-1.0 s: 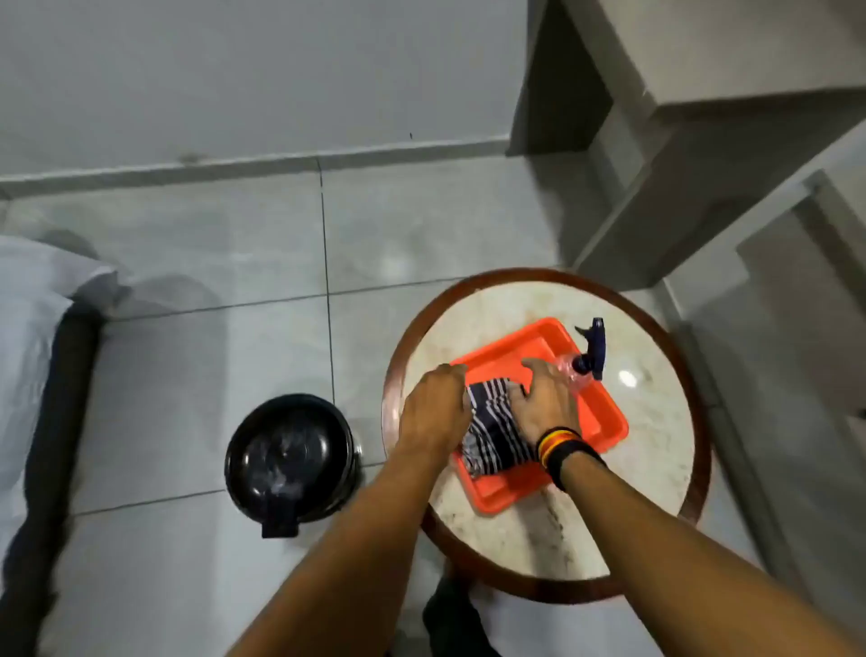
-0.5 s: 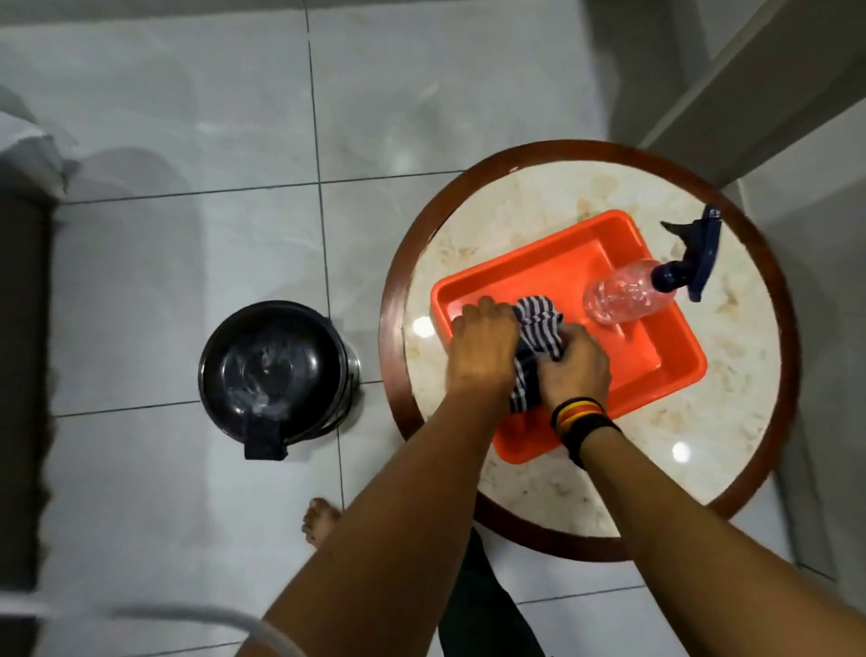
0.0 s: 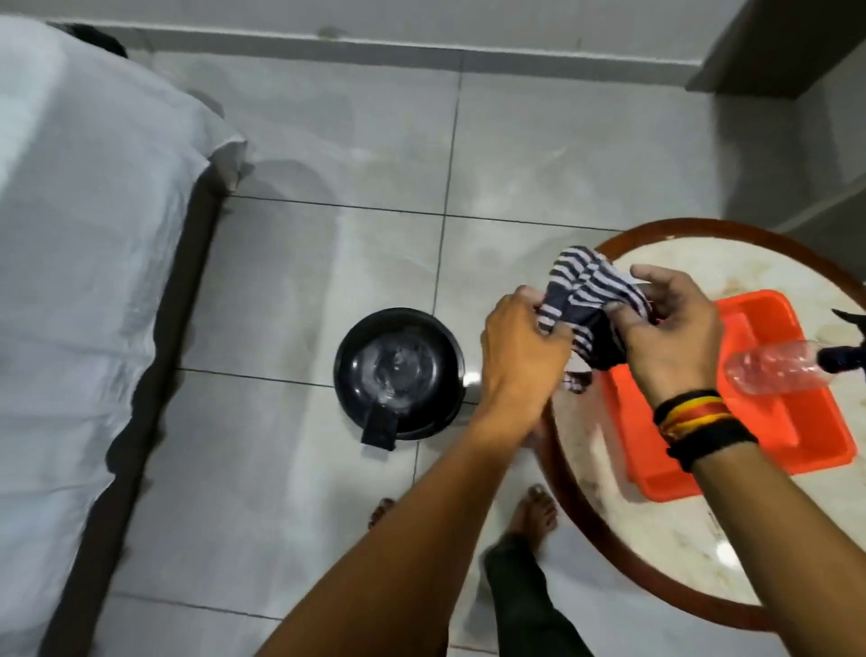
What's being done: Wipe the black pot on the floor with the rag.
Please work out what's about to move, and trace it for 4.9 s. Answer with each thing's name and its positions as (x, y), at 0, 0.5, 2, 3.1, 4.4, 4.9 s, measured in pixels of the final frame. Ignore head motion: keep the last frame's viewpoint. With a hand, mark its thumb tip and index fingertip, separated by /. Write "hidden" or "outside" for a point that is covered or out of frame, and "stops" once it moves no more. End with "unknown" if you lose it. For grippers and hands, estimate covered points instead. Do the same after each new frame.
black and white striped rag: (590, 306) (400, 372) (389, 343) (393, 363) (418, 359) (401, 352)
round black pot: (399, 375) (399, 375) (411, 360) (407, 352) (389, 369) (388, 368)
left hand: (560, 323)/(551, 307) (407, 403)/(399, 399) (388, 422)/(354, 375) (401, 413)/(359, 377) (421, 448)/(366, 422) (397, 416)/(344, 351)
right hand: (615, 309)/(628, 274) (415, 355)/(404, 343) (378, 356)/(369, 329) (388, 395)/(378, 369) (423, 373)/(411, 359) (386, 379)/(377, 354)

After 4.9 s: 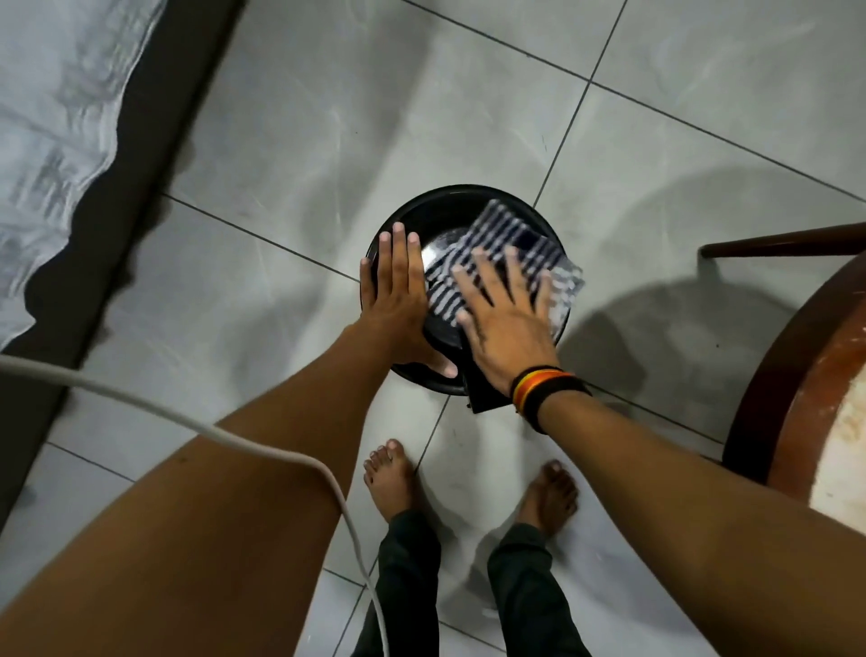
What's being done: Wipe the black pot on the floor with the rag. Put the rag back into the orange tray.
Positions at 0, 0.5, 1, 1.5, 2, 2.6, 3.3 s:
black and white striped rag: (503, 271) (503, 327) (457, 258) (500, 348) (437, 314) (490, 307) outside
round black pot: (467, 289) (466, 289) (448, 301) stops
left hand: (465, 370)/(407, 239) (471, 363)/(402, 242) (481, 371)/(372, 276) (465, 365)/(373, 275) (387, 322)/(372, 281) (463, 308)/(455, 305) outside
right hand: (466, 307)/(462, 262) (472, 375)/(467, 330) (432, 265)/(420, 225) (479, 377)/(510, 330) (479, 317)/(516, 278) (509, 329)/(534, 328) outside

